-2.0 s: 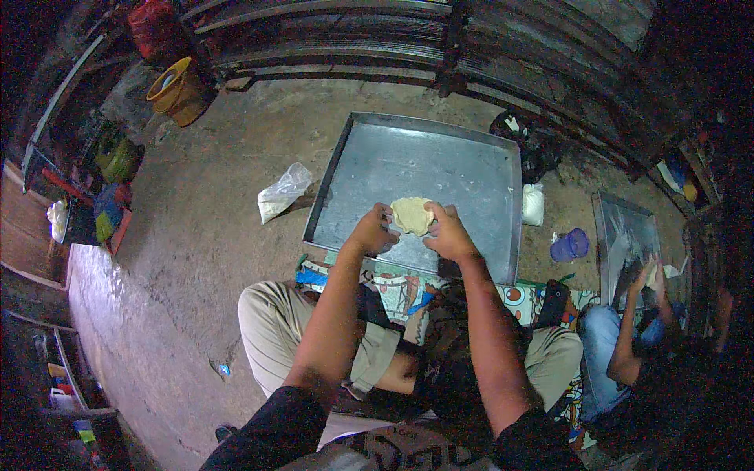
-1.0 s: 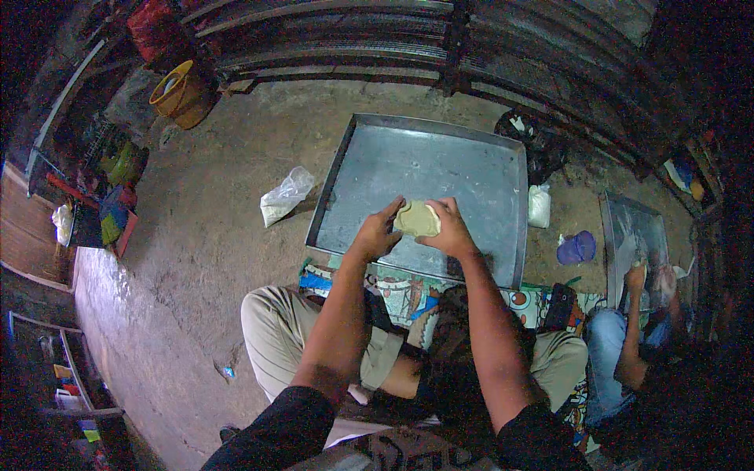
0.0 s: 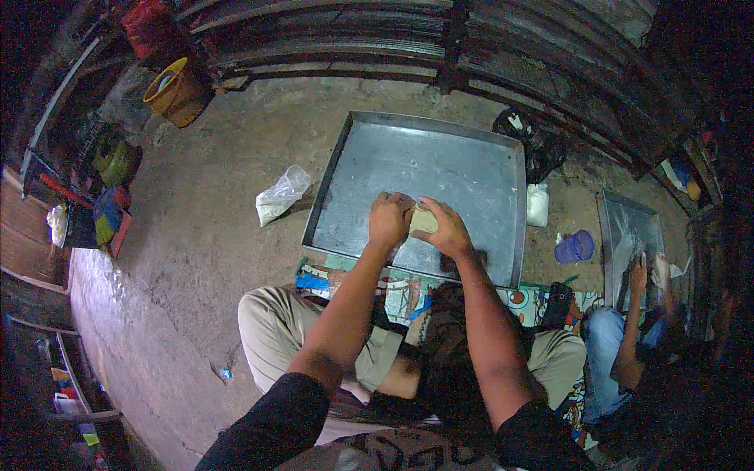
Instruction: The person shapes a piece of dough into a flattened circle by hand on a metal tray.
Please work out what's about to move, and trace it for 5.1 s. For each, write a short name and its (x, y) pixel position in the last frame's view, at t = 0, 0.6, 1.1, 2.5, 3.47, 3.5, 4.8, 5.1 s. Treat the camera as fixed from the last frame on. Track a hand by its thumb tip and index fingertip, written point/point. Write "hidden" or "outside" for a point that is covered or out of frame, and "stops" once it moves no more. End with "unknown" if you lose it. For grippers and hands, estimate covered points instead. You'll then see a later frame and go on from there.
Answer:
pale dough piece: (422, 220) (416, 215) (422, 216) (411, 208) (412, 216) stops
purple plastic cup: (574, 246) (574, 246) (574, 246) (567, 240) (488, 211) (483, 212) (449, 216) (449, 219)
left hand: (411, 212)/(410, 204) (398, 219)/(396, 214) (404, 227)/(402, 215) (429, 226)/(423, 223) (396, 220)/(382, 217) (397, 218)/(384, 215) (398, 215)/(394, 210) (399, 214)/(395, 210)
right hand: (415, 237)/(423, 199) (422, 237)/(434, 215) (600, 236)/(618, 241) (550, 252)/(564, 243) (476, 232)/(491, 203) (470, 234)/(484, 203) (448, 239)/(460, 205) (453, 241)/(463, 202)

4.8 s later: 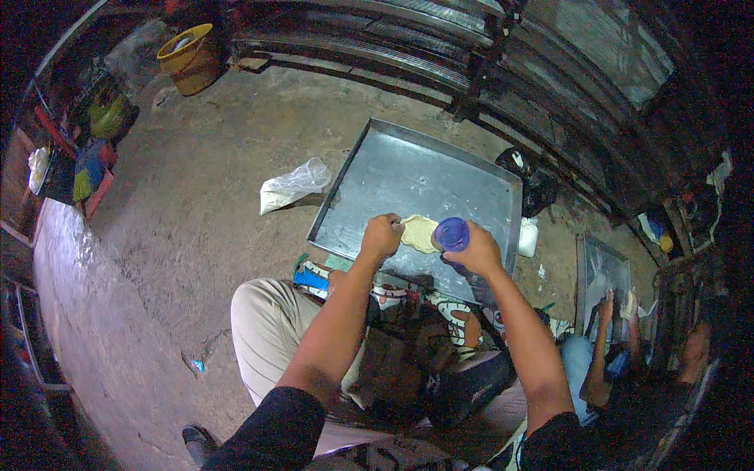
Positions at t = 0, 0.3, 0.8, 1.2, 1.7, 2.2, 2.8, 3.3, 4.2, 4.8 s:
purple plastic cup: (450, 235) (450, 238) (449, 237) (450, 238) (451, 237) (471, 234) (556, 274) (553, 278) stops
left hand: (402, 227)/(398, 221) (403, 227)/(399, 222) (403, 225)/(398, 222) (404, 225)/(399, 222) (403, 226)/(398, 222) (402, 224)/(397, 222) (432, 262)/(437, 246) (431, 249)/(431, 247) (436, 251)/(432, 247) (413, 229)/(409, 214)
right hand: (448, 257)/(462, 227) (452, 259)/(466, 225) (452, 259)/(464, 225) (453, 259)/(466, 226) (454, 258)/(466, 228) (458, 249)/(474, 225) (544, 273)/(560, 270) (535, 279)/(544, 278) (532, 295)/(541, 291) (525, 296)/(532, 298)

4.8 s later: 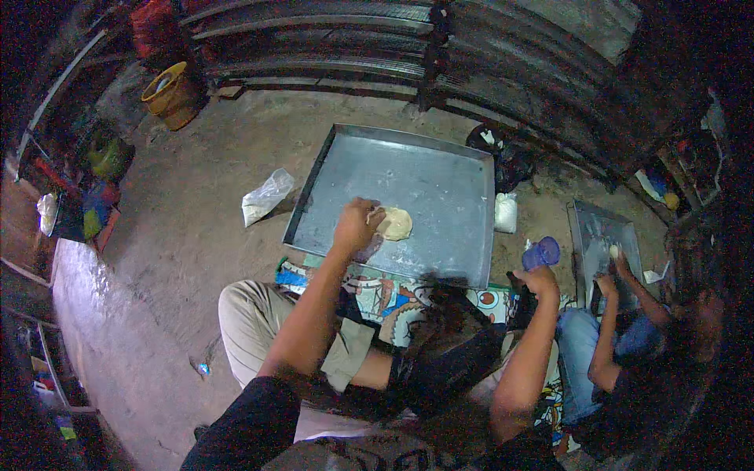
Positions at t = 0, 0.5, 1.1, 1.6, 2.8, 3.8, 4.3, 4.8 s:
clear plastic bag of white powder: (266, 198) (266, 198) (258, 179) (420, 225) (448, 259) (442, 260) (444, 254) (444, 246)
left hand: (382, 221)/(377, 207) (320, 198)/(313, 201) (254, 191)/(248, 183) (420, 191)/(423, 205) (403, 210)/(427, 211) (401, 228)/(433, 231) (429, 230)/(435, 230) (430, 230)/(435, 229)
right hand: (514, 274)/(524, 275) (501, 272)/(512, 279) (501, 264)/(511, 262) (414, 254)/(430, 210) (452, 274)/(446, 260) (439, 248)/(439, 259) (444, 237)/(438, 247) (445, 234)/(440, 242)

